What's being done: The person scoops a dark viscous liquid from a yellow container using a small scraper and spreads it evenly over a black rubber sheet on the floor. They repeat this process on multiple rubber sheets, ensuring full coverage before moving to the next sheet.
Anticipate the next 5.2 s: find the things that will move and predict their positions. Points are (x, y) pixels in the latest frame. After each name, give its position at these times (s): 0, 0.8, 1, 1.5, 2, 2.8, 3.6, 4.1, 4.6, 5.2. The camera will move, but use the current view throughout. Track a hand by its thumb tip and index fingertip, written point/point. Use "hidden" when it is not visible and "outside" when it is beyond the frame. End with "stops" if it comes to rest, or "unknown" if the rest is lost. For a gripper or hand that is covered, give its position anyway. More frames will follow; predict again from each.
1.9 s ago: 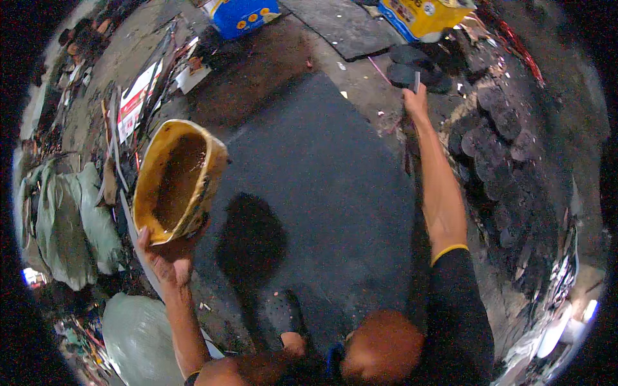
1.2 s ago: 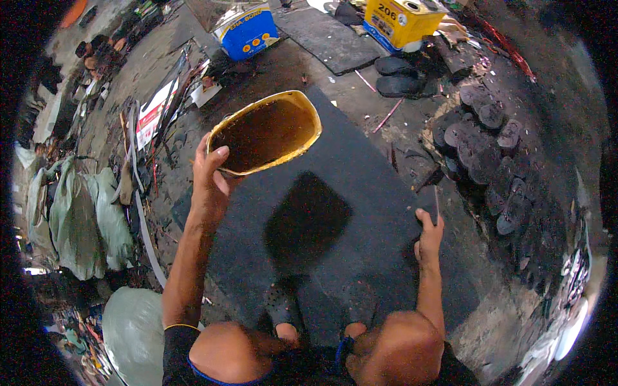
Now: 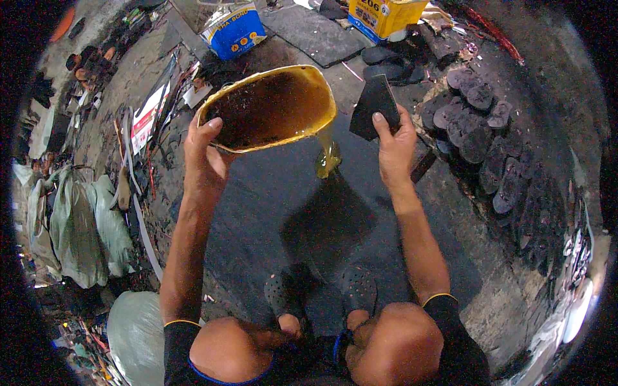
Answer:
yellow plastic glue container: (267, 109) (210, 117) (168, 216) outside hidden hidden hidden hidden hidden hidden
small flat scraper: (374, 106) (358, 131) (378, 196) (336, 127) (311, 126) (434, 198) (394, 168) (344, 107) (298, 95) (361, 153)
left hand: (215, 117)/(222, 94) (162, 161)/(191, 139) (150, 265)/(162, 234) outside (240, 385)/(239, 379) (189, 315)/(186, 310) (211, 206)/(201, 201) (215, 212)/(204, 206) (215, 212)/(204, 206) (209, 209)/(199, 203)
right hand: (375, 115)/(381, 104) (375, 144)/(367, 127) (384, 204)/(382, 198) (345, 129)/(342, 116) (326, 127)/(312, 122) (441, 207)/(440, 194) (386, 170)/(398, 174) (338, 104)/(354, 110) (307, 98)/(305, 90) (379, 153)/(372, 143)

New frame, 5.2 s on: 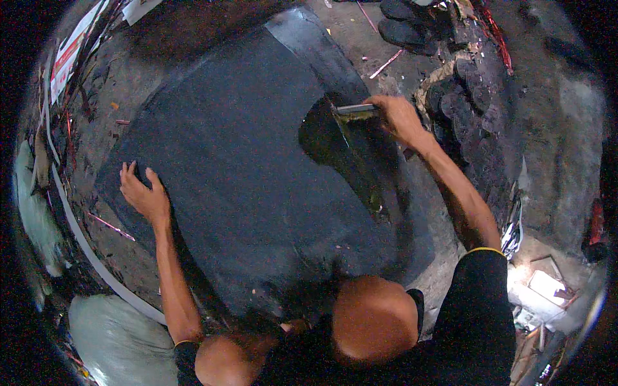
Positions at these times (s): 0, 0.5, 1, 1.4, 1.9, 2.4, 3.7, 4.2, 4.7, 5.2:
small flat scraper: (355, 111) (304, 39) (384, 178) (382, 211) (378, 135) (315, 7) (375, 136) (253, 31) (177, 95) (118, 151)
left hand: (147, 169)/(133, 161) (163, 185)/(146, 169) (160, 180)/(143, 165) (160, 202)/(145, 182) (172, 207)/(154, 186) (172, 216)/(153, 194) (175, 225)/(158, 208) (182, 232)/(164, 214) (190, 223)/(167, 205) (188, 222)/(167, 208)
right hand: (378, 118)/(370, 104) (328, 40)/(308, 30) (404, 184)/(390, 170) (390, 226)/(395, 218) (383, 123)/(395, 137) (312, 10)/(332, 7) (379, 131)/(389, 134) (253, 43)/(271, 29) (173, 100)/(181, 81) (119, 158)/(115, 149)

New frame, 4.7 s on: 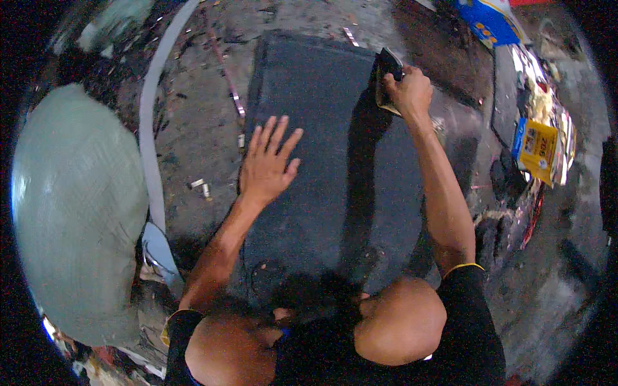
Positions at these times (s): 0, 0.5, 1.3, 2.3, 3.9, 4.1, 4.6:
small flat scraper: (388, 75) (305, 42) (425, 105) (392, 85) (434, 195) (456, 165) (283, 107)
left hand: (295, 161)/(300, 129) (301, 159)/(302, 131) (178, 152)/(186, 128) (267, 224)/(256, 202) (254, 237)/(250, 215) (261, 234)/(256, 215) (273, 235)/(265, 215)
right hand: (385, 75)/(398, 72) (301, 48)/(304, 38) (437, 100)/(426, 94) (386, 90)/(400, 83) (441, 206)/(447, 196) (454, 169)/(464, 171) (283, 126)/(298, 114)

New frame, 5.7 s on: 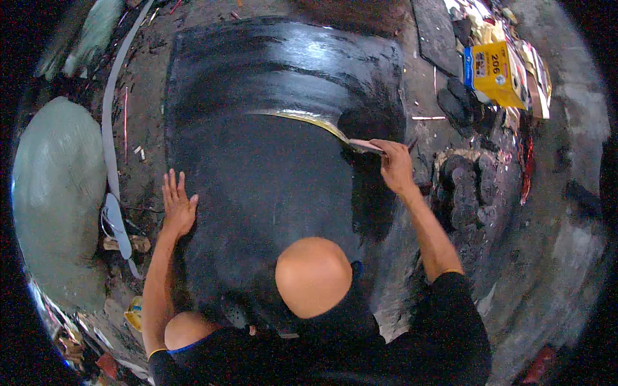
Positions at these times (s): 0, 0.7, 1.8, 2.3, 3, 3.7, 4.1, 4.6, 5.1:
small flat scraper: (365, 147) (373, 125) (292, 138) (381, 208) (396, 243) (186, 150) (180, 181) (260, 174) (371, 245)
left hand: (192, 195)/(180, 172) (204, 224)/(194, 205) (198, 229)/(189, 209) (190, 229)/(187, 208) (203, 250)/(193, 236) (212, 254)/(200, 239) (216, 255)/(202, 239) (205, 257)/(194, 240) (186, 336)/(183, 327)
right hand: (385, 158)/(375, 143) (366, 126)/(381, 128) (309, 128)/(291, 126) (401, 214)/(389, 204) (388, 244)/(393, 248) (198, 162)/(202, 151) (188, 170)/(184, 168) (282, 162)/(268, 161) (390, 246)/(380, 241)

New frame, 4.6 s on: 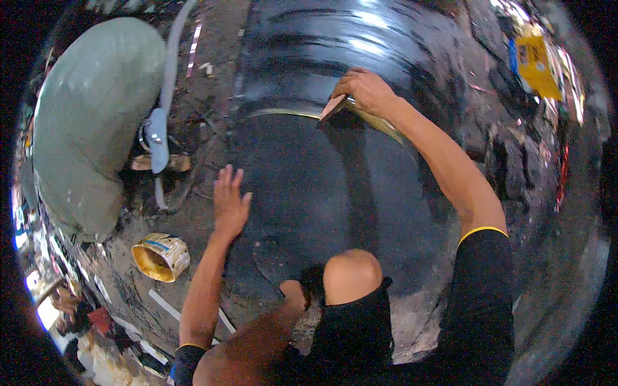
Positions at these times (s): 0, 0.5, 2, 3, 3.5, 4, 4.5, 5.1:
small flat scraper: (333, 107) (430, 208) (433, 282) (438, 244) (347, 84) (265, 124) (380, 109) (442, 229)
left hand: (250, 195)/(243, 171) (201, 291)/(200, 280) (242, 281)/(233, 274) (263, 272)/(260, 261) (271, 274)/(267, 266) (273, 274)/(271, 267) (261, 276)/(255, 269) (256, 282)/(260, 274)
right hand: (357, 98)/(343, 96) (448, 211)/(439, 204) (433, 294)/(438, 282) (441, 245)/(446, 250) (341, 85)/(357, 78) (280, 111)/(262, 108) (403, 105)/(383, 100) (455, 237)/(449, 228)

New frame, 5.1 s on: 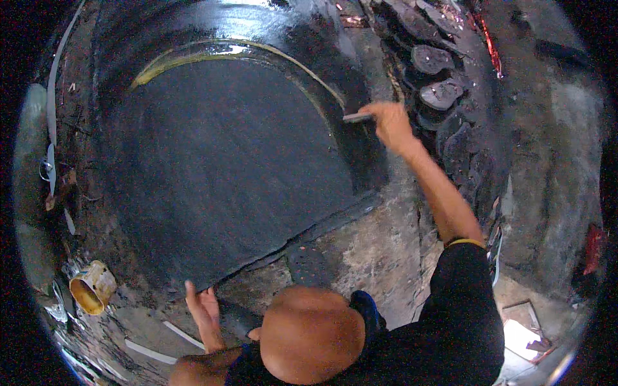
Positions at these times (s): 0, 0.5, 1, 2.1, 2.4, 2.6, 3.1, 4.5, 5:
small flat scraper: (357, 118) (314, 66) (319, 121) (258, 43) (246, 54) (311, 149) (353, 186) (323, 197) (217, 54)
left hand: (187, 283)/(190, 274) (157, 261)/(161, 266) (155, 266)/(162, 274) (173, 263)/(166, 263) (168, 269)/(173, 273) (168, 267)/(170, 269) (158, 254)/(160, 251) (163, 253)/(152, 253) (171, 265)/(161, 264)
right hand: (379, 118)/(365, 113) (342, 73)/(326, 61) (342, 116)/(320, 113) (275, 44)/(271, 35) (252, 50)/(251, 48) (327, 145)/(308, 152) (368, 190)/(360, 174) (338, 198)/(328, 188) (231, 53)/(224, 46)

